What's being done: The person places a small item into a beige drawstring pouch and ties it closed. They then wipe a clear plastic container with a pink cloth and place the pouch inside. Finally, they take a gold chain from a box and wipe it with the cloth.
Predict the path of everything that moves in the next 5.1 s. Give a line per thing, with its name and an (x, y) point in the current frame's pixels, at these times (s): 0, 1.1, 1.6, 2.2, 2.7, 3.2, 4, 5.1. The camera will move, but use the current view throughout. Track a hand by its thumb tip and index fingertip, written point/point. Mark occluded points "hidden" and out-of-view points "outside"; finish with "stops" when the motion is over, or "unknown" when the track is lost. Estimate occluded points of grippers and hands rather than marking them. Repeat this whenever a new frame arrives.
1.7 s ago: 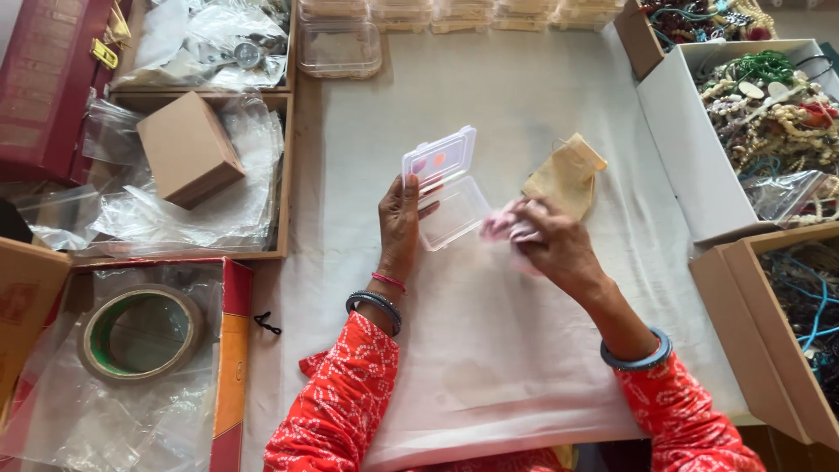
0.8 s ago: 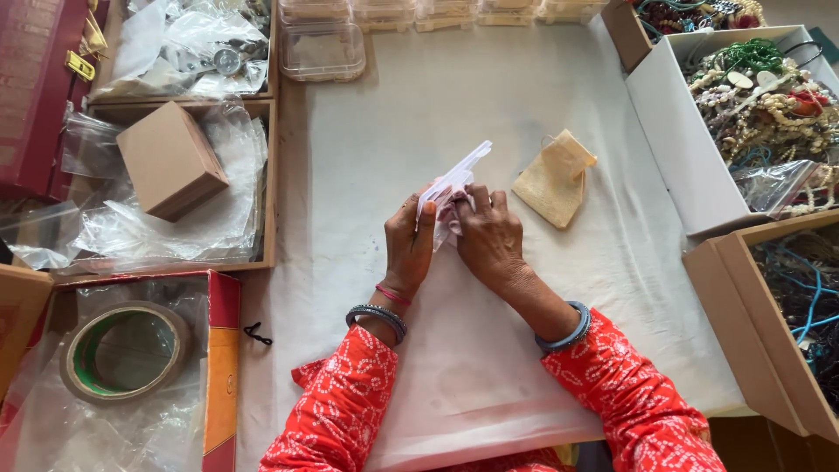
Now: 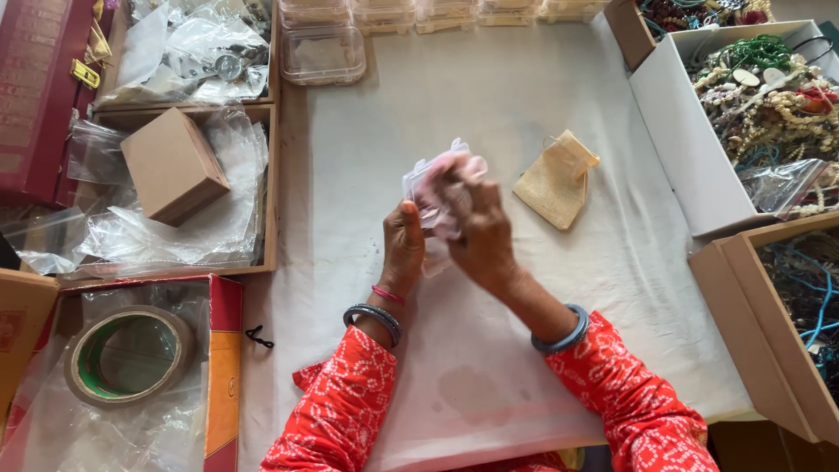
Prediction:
clear plastic hinged container with red sticker: (429, 187) (442, 192) (443, 197) (424, 191) (435, 188) (434, 188) (417, 196) (384, 185)
pink cloth: (451, 184) (447, 214) (465, 201) (456, 204) (451, 197) (456, 206) (463, 218) (424, 235)
left hand: (411, 203)/(436, 180) (409, 208)/(437, 194) (424, 205)/(435, 175) (395, 190)/(414, 175) (423, 197)/(431, 172) (426, 200)/(435, 177) (383, 184)/(415, 175) (354, 188)/(388, 176)
right hand: (445, 217)/(441, 177) (453, 227)/(433, 204) (465, 219)/(456, 194) (455, 224)/(444, 196) (448, 231)/(437, 207) (440, 252)/(431, 229) (473, 214)/(460, 187) (419, 269)/(414, 234)

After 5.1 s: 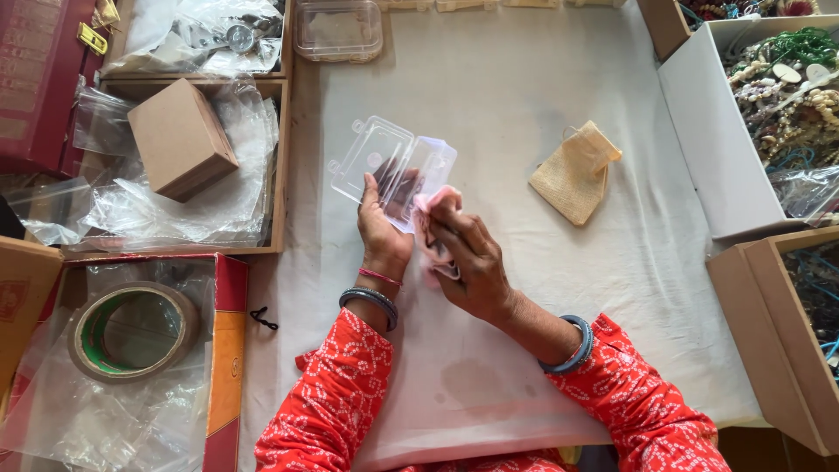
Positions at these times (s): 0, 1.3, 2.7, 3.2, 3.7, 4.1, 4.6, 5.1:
clear plastic hinged container with red sticker: (396, 172) (410, 170) (442, 186) (461, 199) (453, 216) (461, 199) (485, 191) (476, 202)
pink cloth: (437, 226) (462, 201) (472, 229) (514, 141) (455, 178) (498, 163) (442, 193) (516, 194)
left hand: (365, 174)/(400, 163) (394, 180)/(424, 166) (413, 184)/(419, 163) (462, 224)/(427, 158) (464, 228)/(427, 155) (454, 224)/(420, 155) (443, 211)/(417, 156) (441, 214)/(434, 164)
right hand: (430, 260)/(427, 225) (464, 219)/(467, 189) (487, 219)/(466, 210) (496, 183)/(514, 143) (456, 203)/(453, 185) (492, 196)/(493, 173) (451, 226)/(443, 201) (516, 192)/(508, 171)

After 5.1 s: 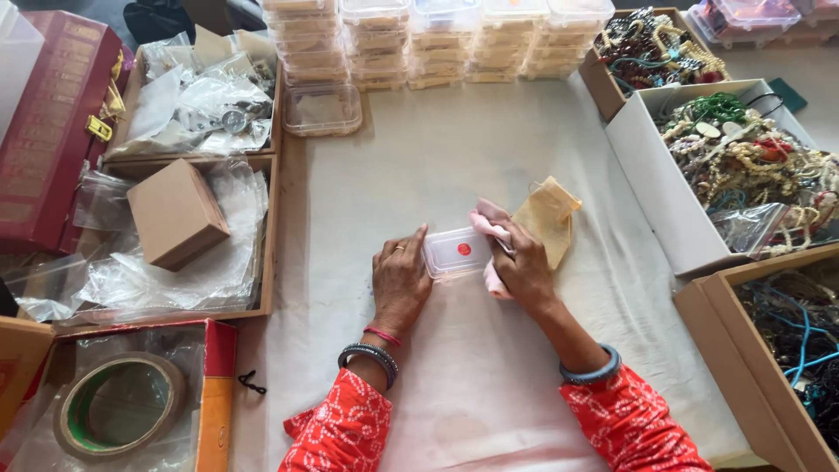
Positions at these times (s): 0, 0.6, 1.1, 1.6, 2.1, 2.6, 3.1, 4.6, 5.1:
clear plastic hinged container with red sticker: (458, 252) (444, 249) (435, 238) (440, 260) (439, 237) (443, 248) (432, 232) (453, 256) (469, 257)
pink cloth: (493, 243) (491, 243) (511, 229) (476, 228) (487, 261) (493, 246) (455, 272) (654, 265) (654, 265)
left hand: (426, 264)/(417, 219) (433, 251)/(409, 216) (425, 248)/(385, 206) (449, 272)/(447, 239) (441, 255)/(433, 238) (427, 250)/(422, 224) (395, 235)/(412, 221) (416, 236)/(428, 246) (463, 276)/(426, 210)
right hand: (493, 241)/(484, 222) (492, 234)/(484, 228) (505, 238)/(502, 231) (476, 263)/(464, 241) (486, 251)/(480, 237) (488, 239)/(488, 236) (450, 275)/(449, 254) (474, 291)/(464, 233) (503, 233)/(494, 235)

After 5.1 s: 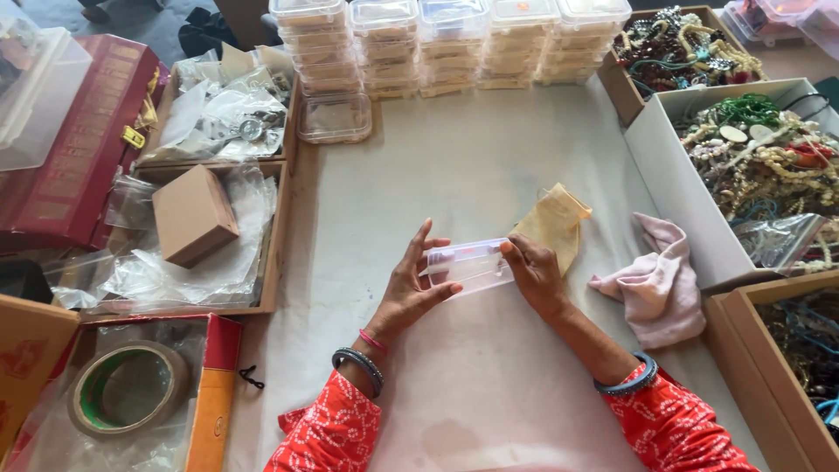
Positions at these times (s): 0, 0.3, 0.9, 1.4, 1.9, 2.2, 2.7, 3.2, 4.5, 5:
clear plastic hinged container with red sticker: (469, 266) (471, 269) (445, 237) stops
beige drawstring pouch: (553, 226) (553, 226) (553, 226) (548, 237) (534, 243) (533, 244) (545, 260) (543, 258) (551, 258) (544, 259)
right hand: (504, 243)/(498, 245) (509, 237)/(500, 253) (580, 205)/(607, 190) (563, 226)/(576, 199) (551, 244)/(550, 242) (546, 244)/(546, 220) (549, 248)/(561, 229) (547, 248)/(543, 219) (563, 252)/(585, 229) (562, 254)/(572, 244)

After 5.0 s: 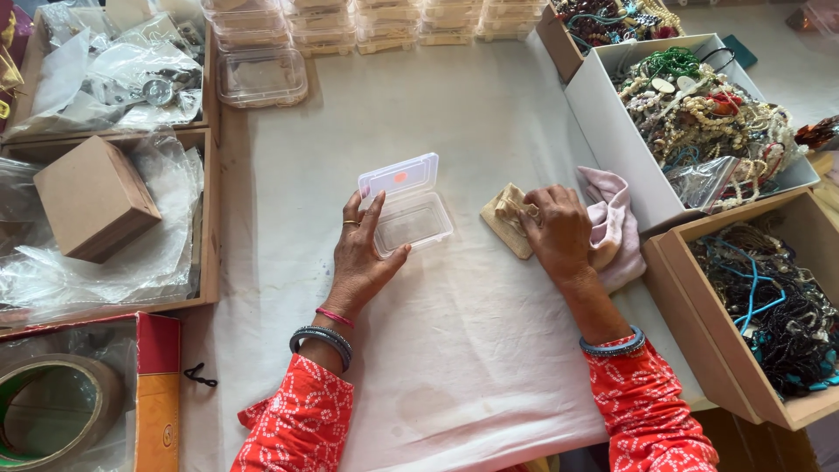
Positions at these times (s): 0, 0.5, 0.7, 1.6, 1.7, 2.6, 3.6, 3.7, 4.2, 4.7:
beige drawstring pouch: (509, 219) (511, 220) (512, 221) (503, 215) (500, 222) (407, 224) (416, 225) stops
left hand: (409, 249)/(382, 190) (408, 249)/(382, 191) (407, 249)/(382, 191) (405, 249)/(381, 191) (405, 250)/(382, 191) (392, 236)/(391, 222) (395, 233)/(389, 223) (395, 233)/(389, 223) (426, 249)/(415, 224) (415, 243)/(412, 235)
right hand: (519, 213)/(529, 203) (520, 216)/(528, 206) (514, 218)/(535, 194) (510, 230)/(515, 206) (508, 224)/(510, 204) (426, 226)/(421, 203) (439, 215)/(426, 199) (437, 222)/(424, 206) (436, 234)/(425, 215) (441, 233)/(434, 221)

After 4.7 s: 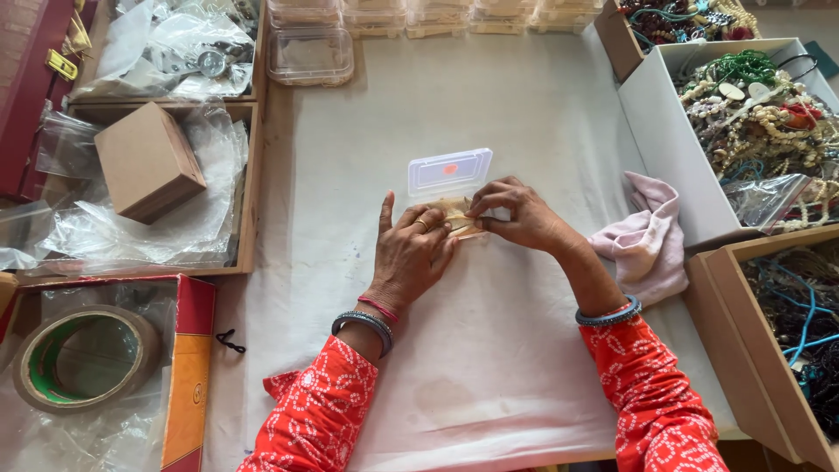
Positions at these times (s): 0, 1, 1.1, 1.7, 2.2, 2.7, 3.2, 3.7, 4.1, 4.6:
beige drawstring pouch: (455, 216) (455, 213) (458, 213) (445, 209) (439, 205) (443, 201) stops
left hand: (452, 235)/(448, 227) (455, 244)/(461, 218) (454, 241)/(462, 218) (433, 229)/(434, 219) (418, 225)/(401, 196) (403, 228)/(419, 198) (426, 227)/(418, 203) stops
right hand: (478, 227)/(471, 214) (479, 213)/(478, 203) (486, 199)/(491, 181) (470, 227)/(484, 213) (465, 231)/(464, 201) (468, 226)/(463, 195) (470, 225)/(464, 191) (467, 238)/(465, 182) (467, 238)/(464, 181) (478, 203)/(481, 191)

